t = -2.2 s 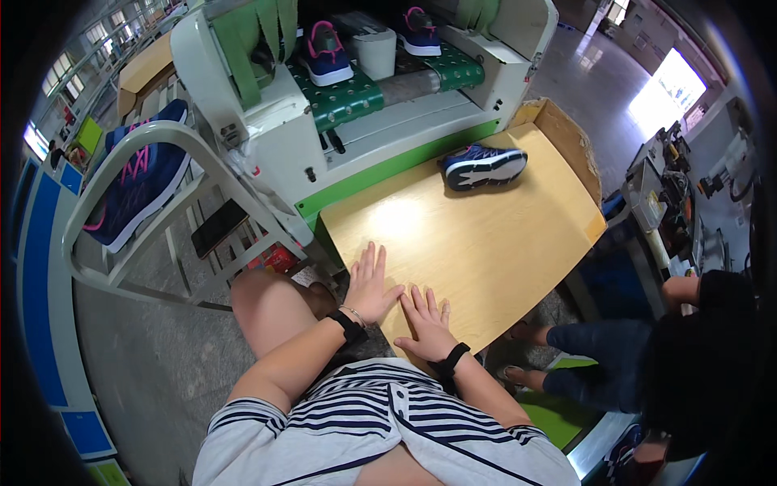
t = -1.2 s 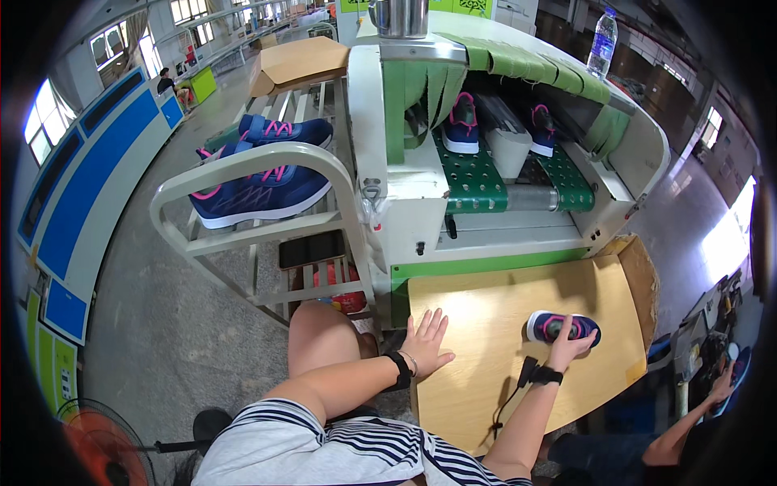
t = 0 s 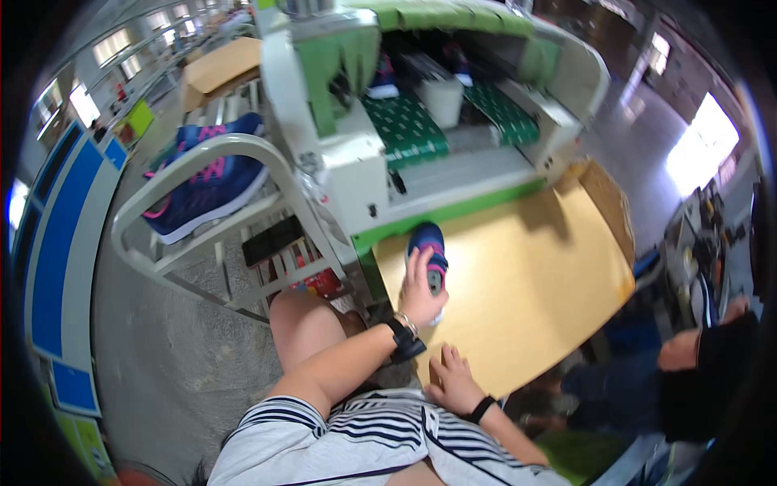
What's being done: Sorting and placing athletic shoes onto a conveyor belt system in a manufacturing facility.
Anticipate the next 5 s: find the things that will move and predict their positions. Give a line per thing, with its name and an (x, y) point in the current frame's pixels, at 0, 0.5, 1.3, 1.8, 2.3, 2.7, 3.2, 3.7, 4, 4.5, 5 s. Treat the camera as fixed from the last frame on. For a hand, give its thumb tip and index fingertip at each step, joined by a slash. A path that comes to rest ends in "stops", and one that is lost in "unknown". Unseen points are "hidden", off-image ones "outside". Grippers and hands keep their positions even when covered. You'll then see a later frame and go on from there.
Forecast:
navy sneaker with pink laces: (427, 261) (432, 268) (433, 264) (443, 259) (417, 120) (391, 100) stops
navy sneaker with pink laces: hidden (544, 221) (514, 257) (505, 270) (481, 286) (511, 213) (474, 77) stops
navy sneaker with pink laces: hidden hidden hidden hidden hidden hidden hidden (575, 300) (575, 300) (527, 281) (567, 293)
left hand: (444, 288)/(432, 249) (440, 292)/(428, 252) (440, 295)/(427, 254) (435, 259)/(416, 216) (447, 134)/(397, 99) (438, 282)/(414, 239) (434, 319)/(412, 268) (428, 325)/(411, 270) (423, 322)/(406, 267) (428, 328)/(414, 271) (434, 323)/(418, 268)
right hand: (428, 389)/(435, 359) (428, 385)/(434, 358) (486, 277)/(519, 268) (494, 288)/(518, 260) (477, 312)/(502, 287) (532, 232)/(548, 214) (465, 183)/(475, 146) (410, 379)/(407, 350) (409, 349)/(413, 320) (486, 314)/(532, 283) (563, 307)/(578, 298)

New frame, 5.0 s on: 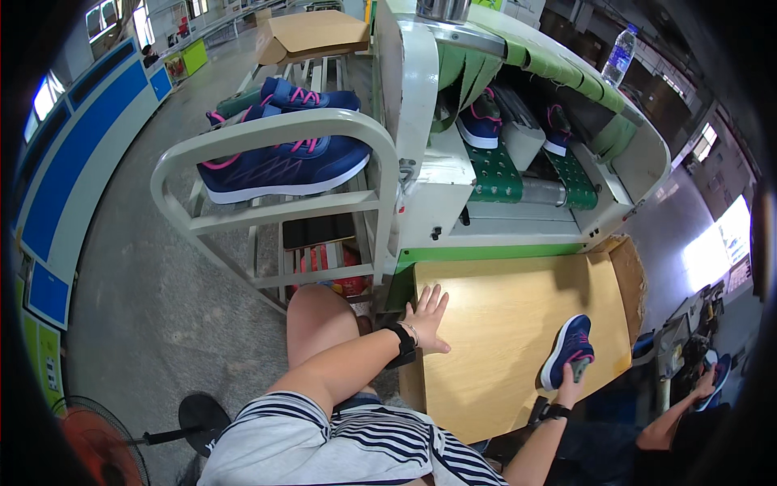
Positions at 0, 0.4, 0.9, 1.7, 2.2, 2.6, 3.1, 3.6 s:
navy sneaker with pink laces: (568, 352) (472, 308) (471, 302) (463, 294) (467, 298) (471, 299) (450, 294) (443, 303)
navy sneaker with pink laces: hidden hidden hidden (528, 289) (526, 296) (532, 338) (478, 322) (488, 308)
left hand: (446, 352)/(444, 295) (443, 353)/(441, 296) (455, 340)/(433, 287) (474, 334)/(456, 287) (480, 339)/(462, 286) (483, 339)/(472, 288) (454, 329)/(451, 283) (498, 359)/(509, 312)
right hand: (563, 365)/(578, 359) (472, 333)/(500, 310) (461, 344)/(477, 323) (478, 350)/(484, 334) (487, 327)/(498, 311) (526, 336)/(553, 337) (463, 348)/(502, 318) (443, 397)/(471, 368)

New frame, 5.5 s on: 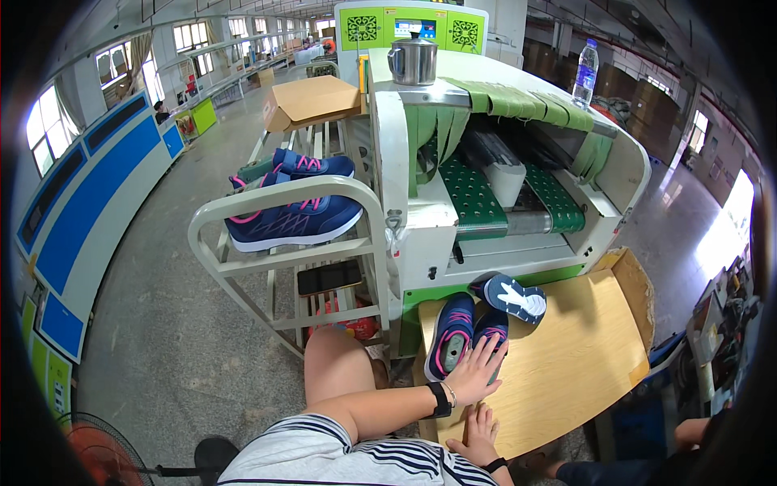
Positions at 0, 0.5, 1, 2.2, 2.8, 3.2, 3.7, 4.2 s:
navy sneaker with pink laces: (510, 298) (510, 298) (511, 296) (518, 362) stops

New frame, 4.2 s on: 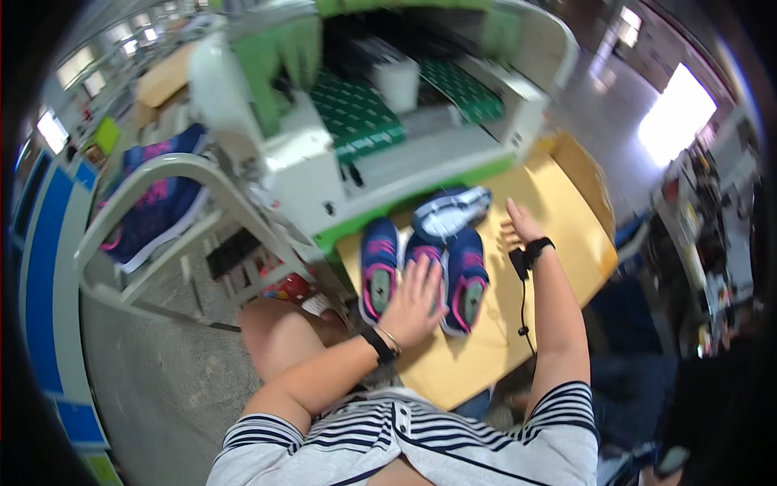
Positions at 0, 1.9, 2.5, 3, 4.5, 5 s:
navy sneaker with pink laces: (464, 282) (365, 97) (349, 77) stops
navy sneaker with pink laces: (452, 211) (473, 79) (447, 62) stops
navy sneaker with pink laces: hidden (476, 267) (494, 255) (467, 282) stops
left hand: (444, 307)/(435, 264) (397, 87)/(340, 75) (440, 305)/(417, 260) (440, 301)/(421, 258) unknown
right hand: (507, 200)/(505, 208) (459, 129)/(475, 93) (478, 278)/(518, 259) (461, 309)/(494, 274) (442, 306)/(444, 285) (445, 313)/(447, 292)

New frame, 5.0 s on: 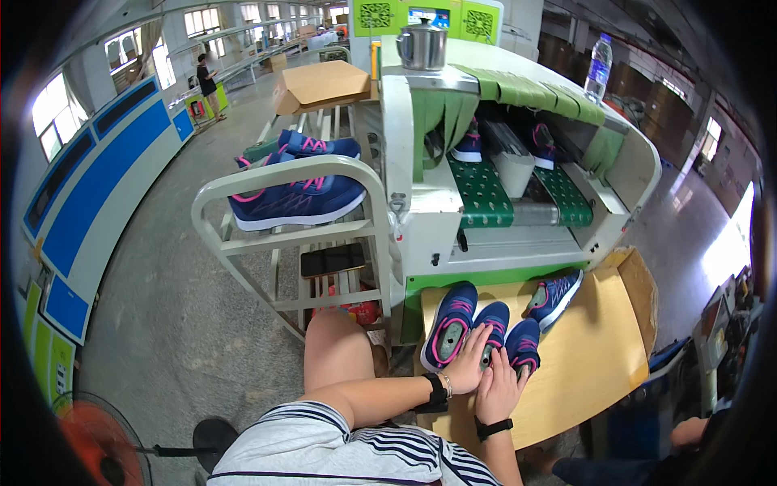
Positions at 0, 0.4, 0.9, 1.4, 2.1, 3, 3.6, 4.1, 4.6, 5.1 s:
navy sneaker with pink laces: (554, 298) (554, 298) (554, 293) (576, 319) (534, 386) stops
left hand: (486, 366)/(490, 326) (486, 363)/(487, 318) (488, 367)/(485, 325) (491, 365)/(486, 323) (486, 353)/(482, 311) (496, 352)/(487, 309) unknown
right hand: (490, 371)/(497, 353) (492, 367)/(500, 351) (543, 325)/(555, 306) (568, 326)/(593, 322) (513, 402)/(545, 392) (484, 432)/(530, 416) stops

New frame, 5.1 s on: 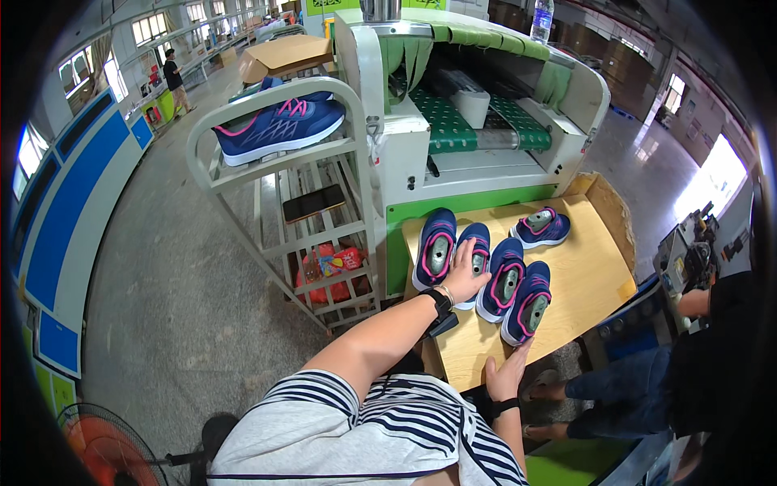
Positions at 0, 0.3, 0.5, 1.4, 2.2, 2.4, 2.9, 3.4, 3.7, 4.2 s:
navy sneaker with pink laces: (500, 279) (500, 279) (500, 279) (500, 279) (500, 279) (500, 279) (500, 279) (500, 279) (500, 279) (515, 311)
navy sneaker with pink laces: (527, 304) (527, 304) (527, 304) (527, 304) (527, 304) (527, 300) (527, 245) (453, 106) (437, 96) (437, 96)
navy sneaker with pink laces: (540, 227) (540, 227) (540, 227) (540, 227) (540, 227) (540, 227) (540, 227) (540, 227) (548, 219) (556, 221)
navy sneaker with pink laces: (727, 258) (727, 258) (727, 258) (727, 258) (586, 303) (582, 320) (597, 274) (532, 110) (512, 98) (512, 98)
left hand: (488, 277)/(470, 238) (491, 278)/(474, 240) (488, 274)/(471, 236) (480, 281)/(466, 242) (501, 299)/(494, 248) (532, 333)/(530, 282) (526, 226)/(526, 209) (479, 121)/(445, 96) (499, 249)/(499, 205) (517, 330)/(521, 282)
right hand: (491, 360)/(532, 338) (493, 362)/(533, 341) (491, 358)/(532, 338) (593, 310)/(608, 311) (574, 330)/(602, 306) (568, 364)/(587, 338) (589, 310)/(607, 304) (534, 146)/(543, 125) (543, 229)/(567, 216) (554, 290)/(568, 256)

